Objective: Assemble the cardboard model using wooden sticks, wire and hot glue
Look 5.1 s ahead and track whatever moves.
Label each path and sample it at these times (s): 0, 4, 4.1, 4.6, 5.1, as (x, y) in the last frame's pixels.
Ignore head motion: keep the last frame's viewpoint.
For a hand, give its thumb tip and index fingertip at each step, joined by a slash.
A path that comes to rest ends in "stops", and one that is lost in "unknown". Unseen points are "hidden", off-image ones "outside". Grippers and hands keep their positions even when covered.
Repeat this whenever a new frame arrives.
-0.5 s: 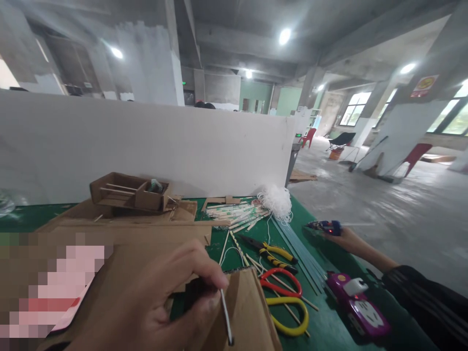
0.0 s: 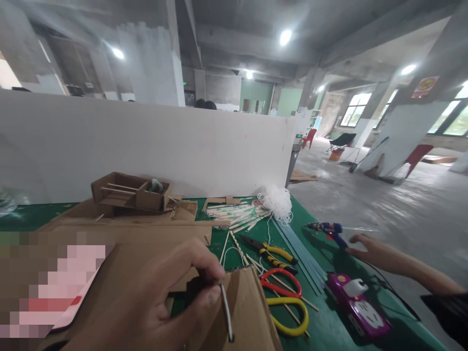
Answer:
left hand: (207, 282)/(214, 283) (228, 317)/(240, 298) (226, 318)/(239, 297) (223, 322)/(240, 293) (221, 316)/(236, 294)
right hand: (348, 246)/(353, 247) (255, 264)/(256, 267) (256, 266)/(256, 269) (258, 265)/(257, 270) (259, 266)/(259, 272)

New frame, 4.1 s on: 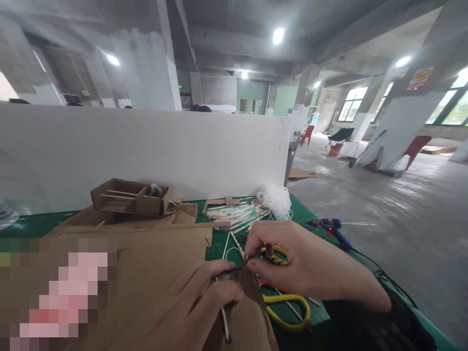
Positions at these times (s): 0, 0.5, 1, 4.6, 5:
cardboard box model with white string: (238, 317) (239, 317) (237, 317) hidden (226, 315)
small cardboard triangle: (246, 265) (248, 265) (247, 265) hidden (245, 251)
right hand: (252, 265)/(252, 269) (254, 265)/(253, 269) (255, 265)/(255, 271) (232, 261)/(233, 250) (241, 228)/(240, 229)

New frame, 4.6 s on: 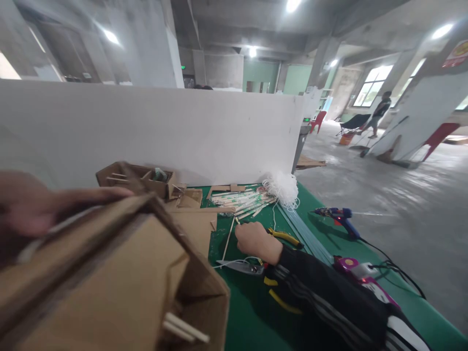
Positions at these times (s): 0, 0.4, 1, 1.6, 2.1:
cardboard box model with white string: hidden (228, 300) (245, 297) stops
small cardboard triangle: hidden (250, 238) (267, 238) stops
right hand: (235, 246)/(236, 236) (245, 214)/(244, 215) (235, 210)/(235, 210) (227, 224)/(229, 219) (227, 219)/(230, 217)

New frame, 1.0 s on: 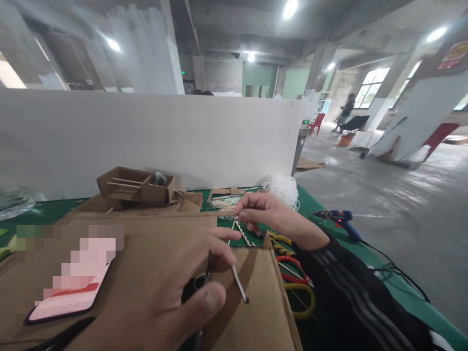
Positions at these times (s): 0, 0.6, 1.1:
left hand: (221, 282)/(230, 267) (226, 230)/(226, 234) (166, 177)/(167, 181)
right hand: (236, 214)/(236, 214) (228, 228)/(230, 222) (229, 222)/(231, 221)

